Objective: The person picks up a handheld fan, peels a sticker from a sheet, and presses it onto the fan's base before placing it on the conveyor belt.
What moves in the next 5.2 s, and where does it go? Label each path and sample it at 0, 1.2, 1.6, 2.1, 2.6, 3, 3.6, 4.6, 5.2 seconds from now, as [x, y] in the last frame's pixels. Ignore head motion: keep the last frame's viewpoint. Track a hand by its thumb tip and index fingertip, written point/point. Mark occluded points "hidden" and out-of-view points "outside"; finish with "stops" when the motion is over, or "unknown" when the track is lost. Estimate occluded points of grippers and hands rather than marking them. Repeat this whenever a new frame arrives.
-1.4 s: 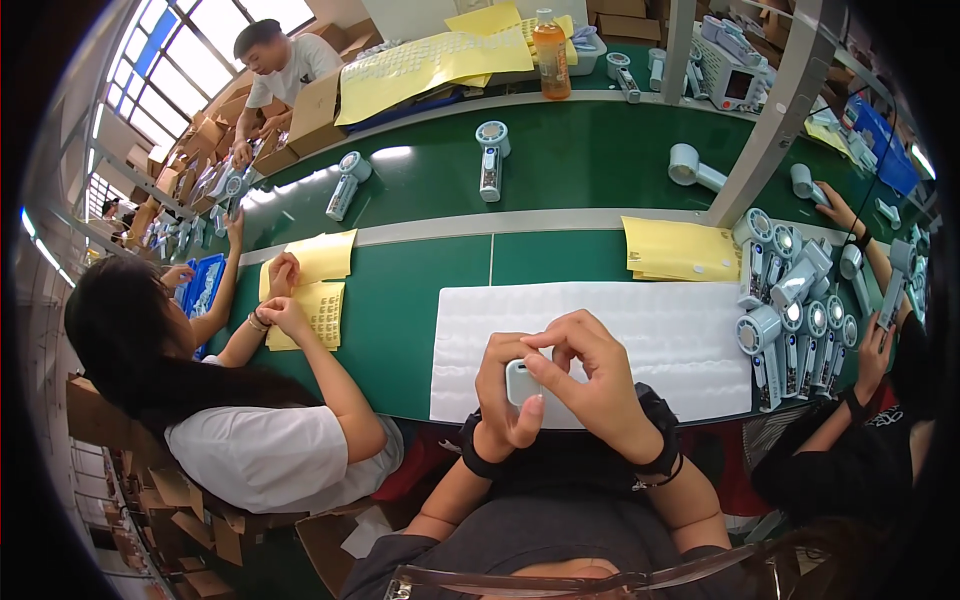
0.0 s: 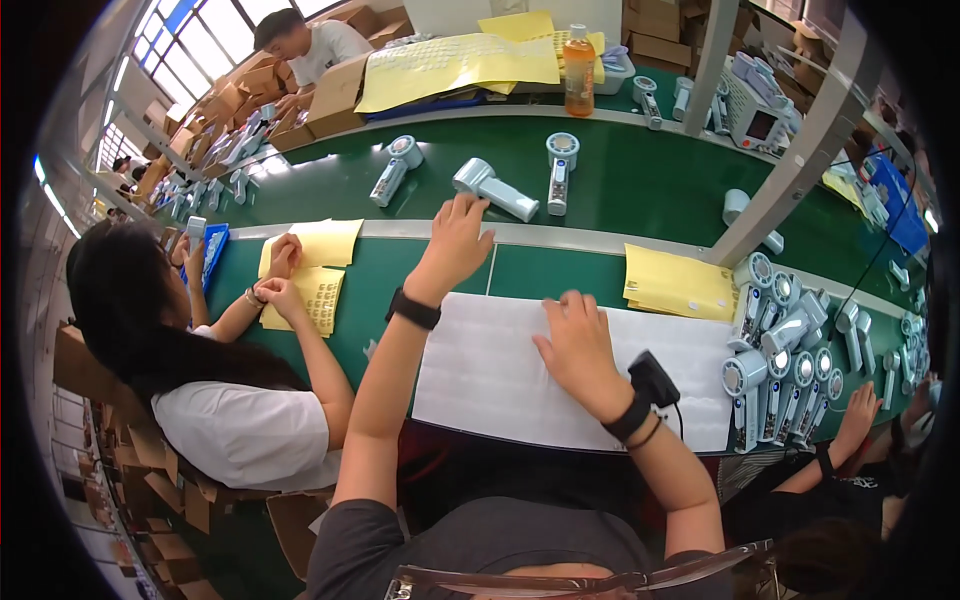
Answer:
white backing paper: [570, 372] [558, 390] [541, 471] outside outside [419, 532] [341, 570] hidden hidden
sheet of grey stickers: hidden hidden [521, 389] [521, 389] [521, 389] [545, 386] [553, 367] [539, 382] [599, 370]
light blue handheld fan: [559, 169] [555, 252] [542, 262] stops
light blue handheld fan: [394, 169] [394, 169] [394, 169] [394, 169] [394, 169] [394, 169] [394, 169] [394, 169] [658, 188]
left hand: [491, 229]/[486, 198] [519, 278]/[507, 255] [501, 412]/[503, 372] [512, 583]/[547, 562] [425, 561]/[433, 535] [275, 572]/[275, 561] outside [497, 444]/[523, 430] [515, 294]/[510, 265]
right hand: [544, 328]/[548, 309] [523, 326]/[526, 326] [562, 387]/[559, 384] [647, 369]/[636, 356] [634, 347]/[628, 353] [634, 332]/[630, 348] [674, 314]/[667, 326] [643, 335]/[639, 318] [598, 233]/[605, 223]

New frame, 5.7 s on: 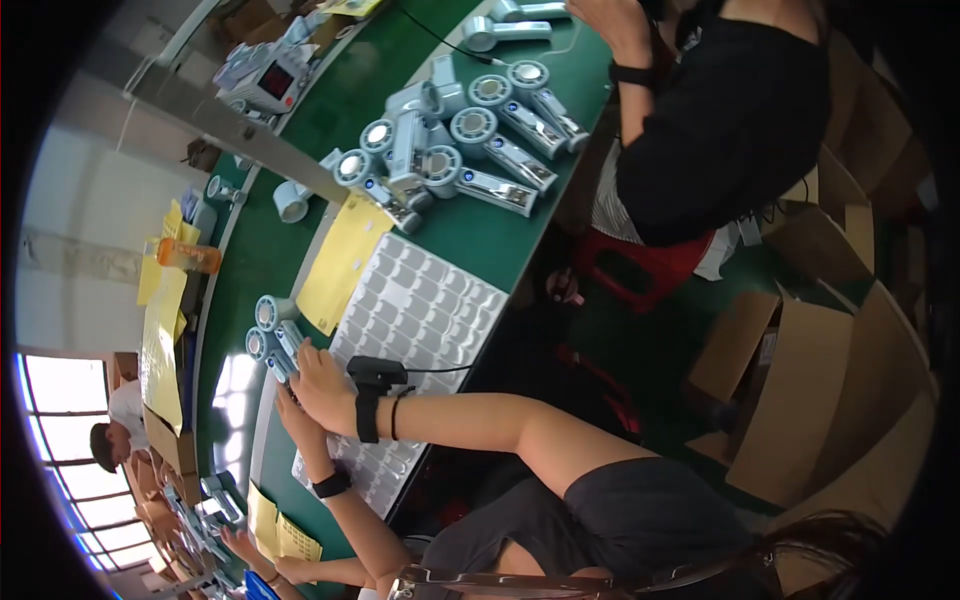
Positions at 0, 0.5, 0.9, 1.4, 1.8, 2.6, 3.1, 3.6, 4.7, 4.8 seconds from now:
light blue handheld fan: hidden hidden hidden hidden hidden hidden [563, 334] [660, 327] [486, 210] [482, 208]
left hand: [310, 389]/[282, 376] [322, 417]/[279, 402] [386, 407]/[354, 374] [460, 402]/[444, 356] [516, 251]/[511, 209] [569, 383]/[558, 365] [546, 383]/[535, 364] [575, 371]/[590, 338] [484, 439]/[464, 388] [474, 435]/[448, 387]
right hand: [309, 393]/[307, 379] [597, 340]/[592, 336] [597, 397]/[594, 396] [595, 387]/[591, 388] [586, 350]/[583, 351] [534, 326]/[539, 315] [547, 347]/[548, 341] [650, 348]/[653, 335] [491, 230]/[473, 182] [490, 228]/[472, 182]

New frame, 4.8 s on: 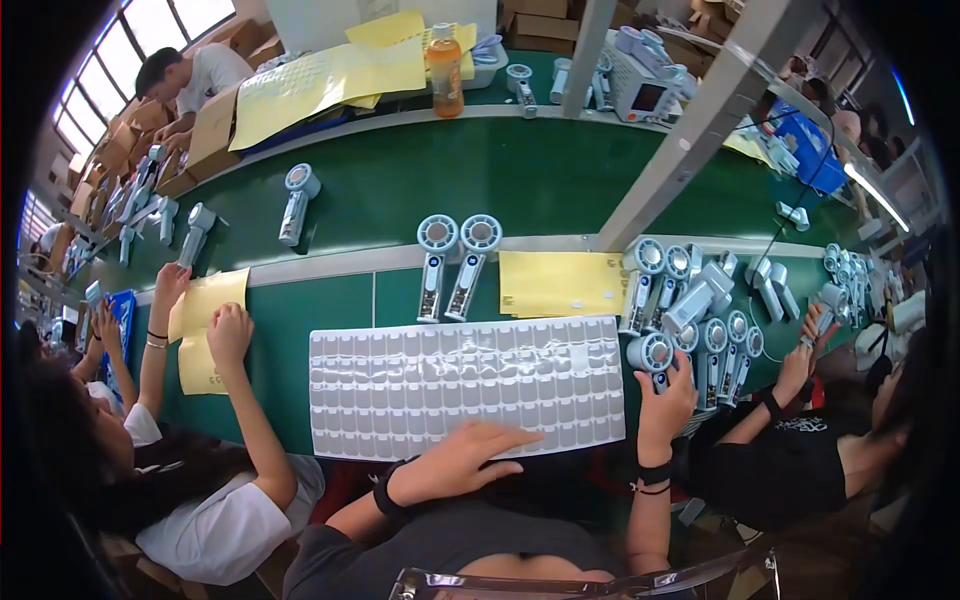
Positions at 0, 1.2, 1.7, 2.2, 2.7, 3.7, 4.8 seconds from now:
light blue handheld fan: [434, 265] [435, 248] [478, 348] [481, 379] [484, 378] [557, 298] [590, 188]
light blue handheld fan: [297, 202] [297, 202] [297, 202] [297, 202] [297, 202] [297, 202] [484, 173]
left hand: [519, 478]/[543, 436] [470, 307]/[447, 286] [507, 355]/[476, 323] [510, 381]/[495, 357] [513, 385]/[499, 361] [579, 357]/[594, 288] [464, 170]/[449, 147]
right hand: [646, 376]/[676, 349] [533, 332]/[538, 328] [536, 365]/[546, 352] [513, 391]/[534, 340] [513, 391]/[543, 349] [587, 349]/[571, 339] [568, 356]/[569, 345]

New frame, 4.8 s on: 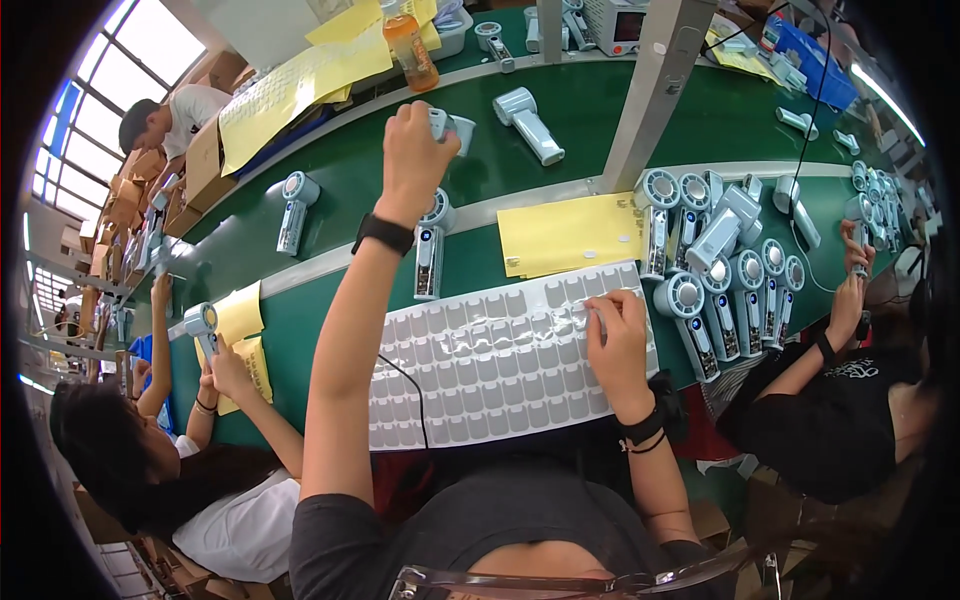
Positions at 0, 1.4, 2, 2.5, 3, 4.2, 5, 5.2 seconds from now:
light blue handheld fan: [447, 130] [517, 360] [512, 360] [509, 356] [490, 238] [677, 127] stops
light blue handheld fan: [295, 210] [295, 210] [295, 210] [295, 210] [295, 210] [432, 133] [484, 338] [502, 347]
left hand: [450, 135]/[429, 115] [571, 397]/[556, 342] [573, 398]/[559, 344] [573, 404]/[558, 345] [547, 303]/[565, 277] [427, 147]/[403, 140] [522, 347]/[480, 303] [535, 361]/[501, 314]
right hand: [596, 316]/[594, 304] [559, 383]/[597, 335] [559, 381]/[600, 340] [555, 382]/[599, 344] [580, 340]/[582, 308] [569, 327]/[574, 315] stops

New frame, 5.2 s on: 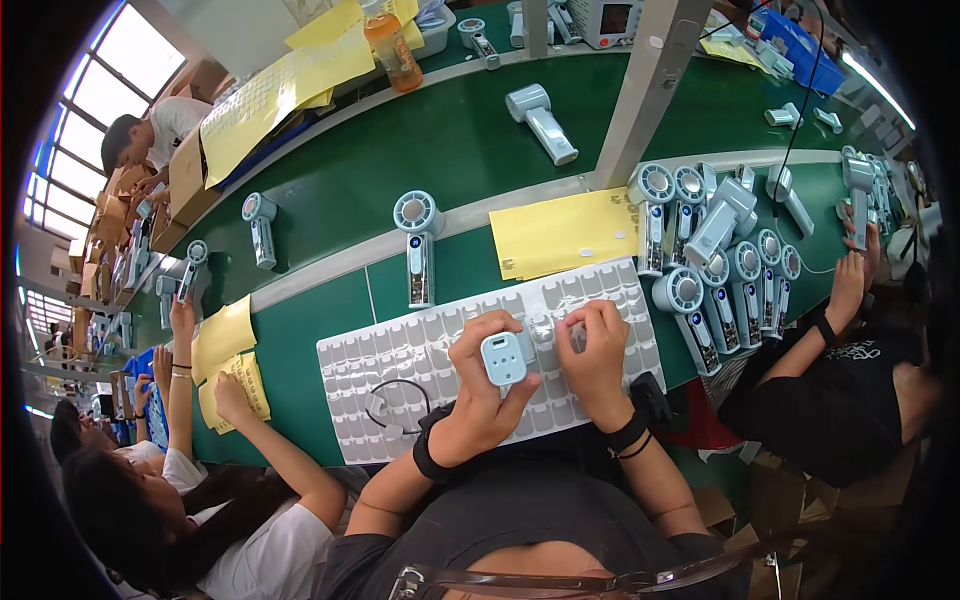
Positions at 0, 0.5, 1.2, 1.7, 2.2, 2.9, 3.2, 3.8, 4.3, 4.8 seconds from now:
light blue handheld fan: [418, 246] [418, 246] [418, 246] [418, 246] [418, 246] [418, 246] [418, 246] [418, 237] [429, 294] [511, 350]
light blue handheld fan: [504, 357] [515, 367] [544, 383] [543, 383] [543, 380] [507, 166] [473, 133] [515, 130] stops
left hand: [536, 368]/[500, 323] [549, 378]/[527, 333] [564, 400]/[565, 362] [567, 398]/[566, 364] [573, 398]/[566, 362] [551, 232]/[566, 213] [501, 177]/[513, 159] [427, 290]/[399, 252] [460, 285]/[427, 261] [558, 367]/[515, 316]
right hand: [568, 327]/[571, 312] [581, 328]/[586, 324] [573, 399]/[612, 356] [570, 401]/[610, 368] [568, 403]/[607, 371] [591, 332]/[606, 297] [609, 317]/[609, 303] [626, 304]/[626, 291] [622, 309]/[625, 297] [625, 305]/[630, 299]

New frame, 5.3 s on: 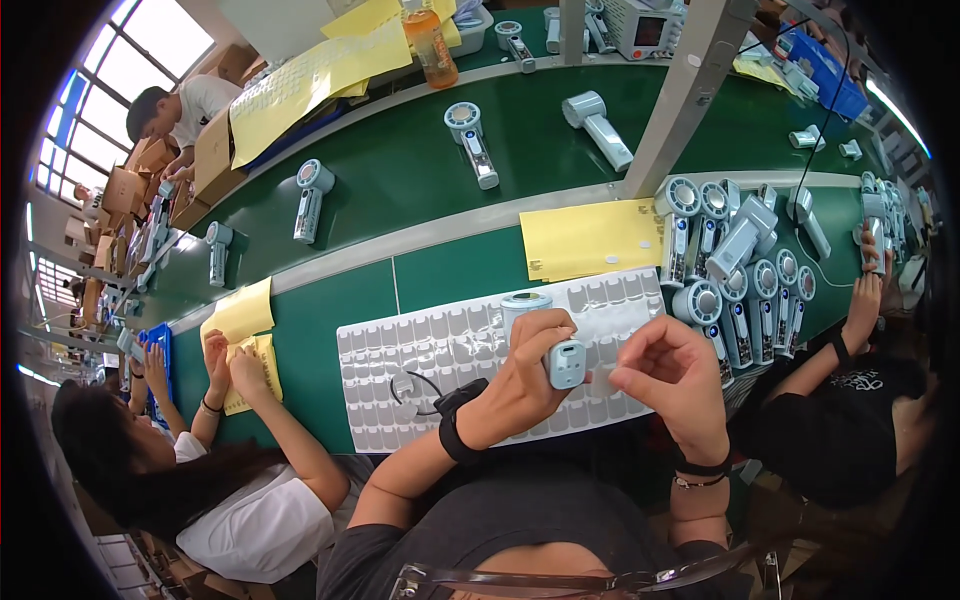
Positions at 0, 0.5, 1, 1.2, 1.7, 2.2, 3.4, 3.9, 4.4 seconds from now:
light blue handheld fan: [555, 348] [562, 358] [556, 344] [550, 220] [497, 119] [584, 112] stops
light blue handheld fan: [471, 142] [471, 142] [471, 142] [471, 142] [471, 142] [557, 104] [601, 318] [598, 320] [419, 170]
left hand: [582, 364]/[566, 332] [580, 371]/[578, 335] [564, 363]/[580, 338] [546, 270]/[570, 258] [522, 157]/[540, 131] [556, 122]/[551, 99] [571, 344]/[616, 295] [567, 347]/[615, 300] [438, 210]/[461, 191]
right hand: [614, 368]/[631, 347] [589, 374]/[627, 330] [584, 366]/[626, 338] [581, 349]/[601, 331] [647, 310]/[649, 294] [640, 291]/[642, 277] [620, 342]/[659, 300] [614, 344]/[655, 308] [608, 327]/[619, 312]

